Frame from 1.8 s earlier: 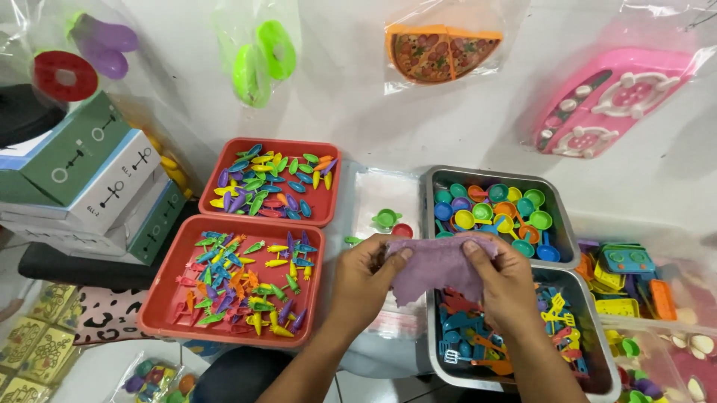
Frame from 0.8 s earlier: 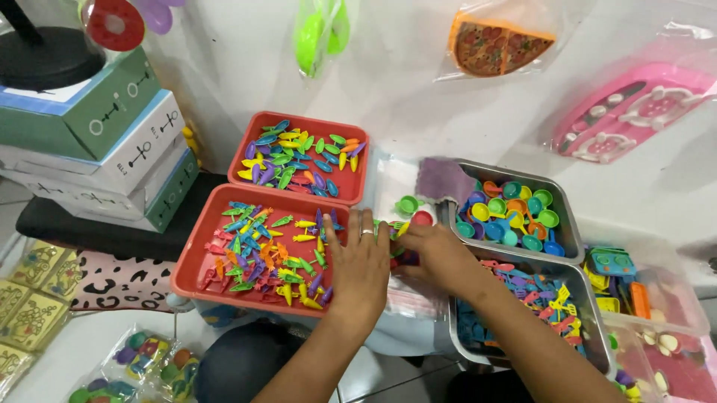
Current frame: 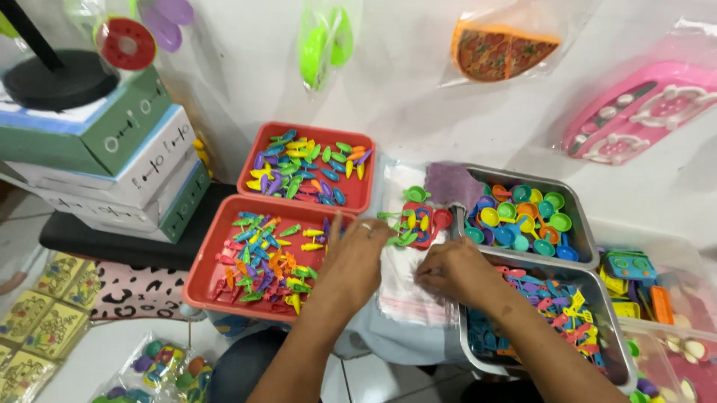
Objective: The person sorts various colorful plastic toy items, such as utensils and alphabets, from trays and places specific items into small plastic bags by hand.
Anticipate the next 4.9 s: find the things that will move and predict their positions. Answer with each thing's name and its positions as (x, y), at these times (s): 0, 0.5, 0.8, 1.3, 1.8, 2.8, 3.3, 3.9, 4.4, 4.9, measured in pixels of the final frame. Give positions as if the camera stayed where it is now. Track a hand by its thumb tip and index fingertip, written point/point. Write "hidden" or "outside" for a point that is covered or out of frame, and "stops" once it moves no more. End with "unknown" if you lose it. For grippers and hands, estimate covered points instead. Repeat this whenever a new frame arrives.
clear plastic bag: (410, 264) (419, 274) (425, 269) (417, 268) (410, 246) (440, 260) (400, 282) (371, 295) (396, 304) (427, 290)
red toy stove: (418, 224) (418, 224) (418, 224) (418, 224) (418, 224) (418, 224) (418, 224) (431, 214) (441, 246) (514, 230)
left hand: (373, 260)/(393, 236) (395, 268)/(399, 269) (411, 277)/(419, 269) (364, 267)/(374, 270) (341, 231)/(404, 207) (434, 263)/(442, 260) (381, 229)/(387, 223) (380, 233)/(387, 229) (419, 250)/(424, 248) (433, 260)/(438, 256)
right hand: (421, 285)/(423, 279) (422, 257)/(415, 248) (418, 255)/(414, 242) (419, 252)/(403, 240) (427, 279)/(445, 281) (469, 279)/(504, 209) (432, 260)/(436, 221) (448, 246)/(429, 186) (450, 291)/(462, 210) (519, 254)/(529, 219)

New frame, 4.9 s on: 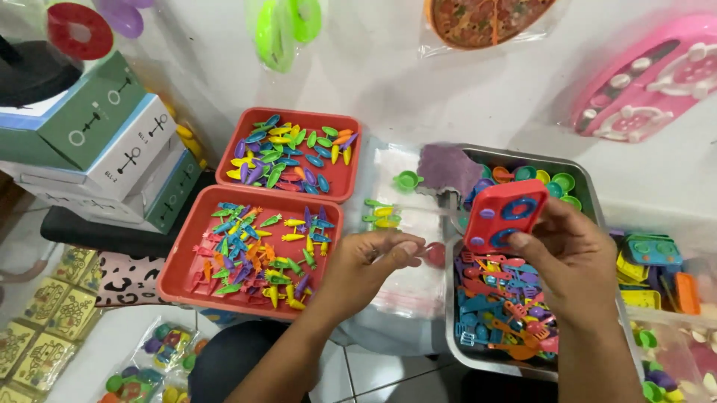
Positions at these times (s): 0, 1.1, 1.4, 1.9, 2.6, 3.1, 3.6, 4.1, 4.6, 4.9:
clear plastic bag: (406, 285) (408, 298) (412, 296) (415, 289) (420, 289) (424, 286) (423, 285) (429, 289) (428, 271) (424, 264)
red toy stove: (504, 218) (458, 239) (457, 241) (457, 240) (447, 252) (444, 255) (444, 268) (446, 284) (434, 265) (432, 264)
left hand: (413, 253)/(420, 247) (427, 271)/(439, 261) (424, 268)/(436, 258) (428, 276)/(439, 268) (431, 276)/(437, 277) (428, 277)/(436, 270) (430, 279)/(436, 276) (435, 287)/(444, 281) (420, 267)/(431, 256) (416, 261)/(429, 242)
right hand: (512, 244)/(524, 205) (472, 254)/(487, 203) (468, 251)/(478, 208) (467, 245)/(473, 209) (463, 255)/(463, 223) (460, 267)/(459, 239) (444, 284)/(449, 249) (447, 282)/(437, 258) (467, 257)/(471, 227) (469, 252)/(470, 248)

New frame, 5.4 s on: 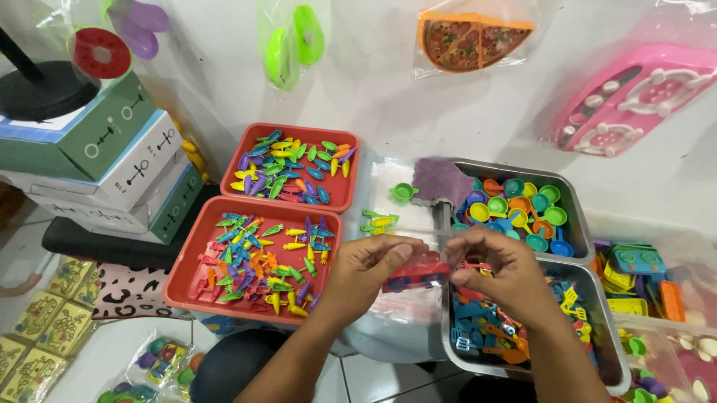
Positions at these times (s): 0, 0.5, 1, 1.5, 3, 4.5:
clear plastic bag: (420, 263) (442, 240) (444, 236) (438, 232) (431, 221) (418, 224)
red toy stove: (418, 272) (431, 275) (431, 274) (423, 271) (419, 273) (404, 269)
left hand: (406, 250)/(421, 243) (417, 275)/(425, 256) (419, 263)/(428, 247) (412, 259)/(424, 248) (412, 266)/(417, 255) (403, 248)/(409, 246)
right hand: (447, 275)/(447, 251) (461, 265)/(461, 259) (457, 261)/(457, 245) (444, 268)/(444, 257) (447, 264)/(450, 242) (417, 295)/(414, 265)

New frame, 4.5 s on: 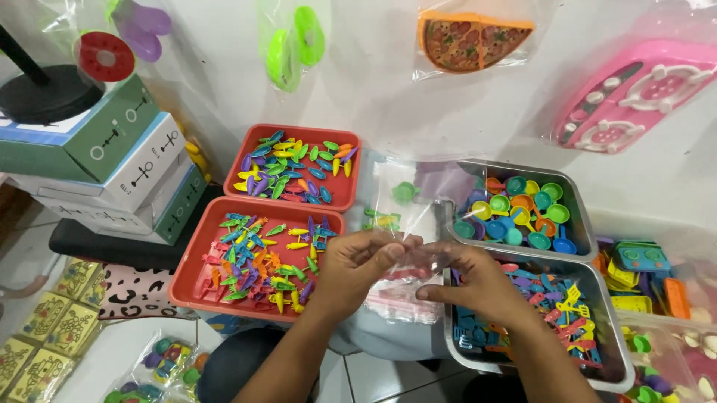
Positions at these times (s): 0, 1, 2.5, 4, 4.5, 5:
clear plastic bag: (420, 224) (389, 277) (384, 256) (422, 293) stops
red toy stove: (406, 269) (383, 328) (369, 325) (413, 345) stops
green toy utensil set: (382, 226) (382, 226) (395, 210) (490, 245) (521, 218) (507, 231)
left hand: (404, 247)/(411, 245) (377, 219)/(383, 199) (369, 214)/(378, 199) (420, 247)/(421, 231) (434, 275)/(436, 246) (435, 274)/(435, 244)
right hand: (419, 294)/(416, 264) (433, 262)/(420, 239) (416, 211)/(416, 190) (468, 236)/(468, 221) (491, 231)/(503, 222) (478, 239)/(491, 231)

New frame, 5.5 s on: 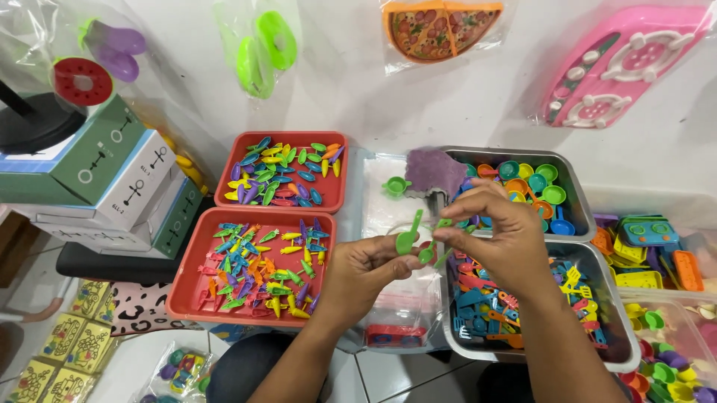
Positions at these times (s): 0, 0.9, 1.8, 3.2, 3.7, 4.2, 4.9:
clear plastic bag: (401, 289) (397, 280) (403, 259) (421, 238) (421, 239) (422, 235) (428, 242)
red toy stove: (395, 336) (389, 333) (394, 316) (401, 302) (397, 300) (396, 291) (399, 312)
green toy utensil set: (427, 240) (414, 253) (416, 241) (419, 253) (408, 253) (405, 258) (412, 259)
left hand: (414, 264)/(414, 240) (406, 251)/(407, 231) (413, 284)/(419, 260) (415, 276)/(420, 265) (410, 270)/(414, 271) (408, 263)/(408, 267) (411, 284)/(417, 265)
right hand: (436, 232)/(444, 215) (407, 252)/(404, 218) (434, 243)/(435, 229) (450, 234)/(449, 222) (442, 237)/(438, 221) (439, 243)/(436, 234) (443, 239)/(439, 230)

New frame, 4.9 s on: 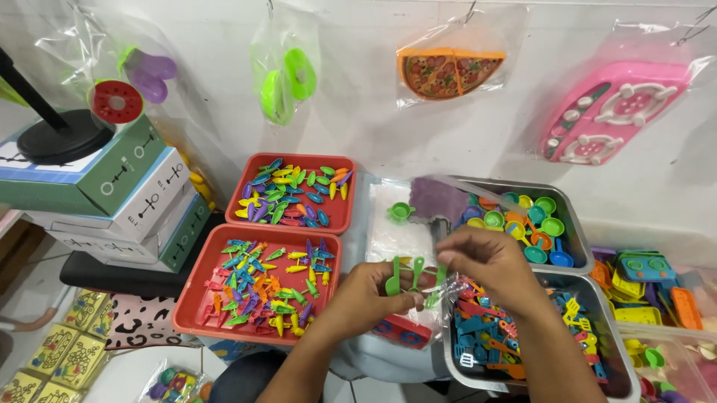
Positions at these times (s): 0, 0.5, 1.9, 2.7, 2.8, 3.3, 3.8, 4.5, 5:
clear plastic bag: (431, 263) (433, 257) (447, 243) (432, 262) (433, 263) (434, 273) (442, 272) stops
red toy stove: (402, 330) (405, 319) (418, 321) (415, 317) (417, 316) (415, 314) (429, 307) stops
green toy utensil set: (416, 279) (414, 277) (424, 273) (422, 270) (421, 268) (422, 272) (433, 262) (432, 261) (434, 267)
left hand: (414, 303)/(420, 285) (416, 300)/(423, 277) (422, 326)/(425, 309) (421, 320)/(428, 290) (423, 321)/(430, 285) (418, 313)/(425, 292) (422, 327)/(428, 306) (423, 325)/(430, 304) (421, 328)/(425, 311)

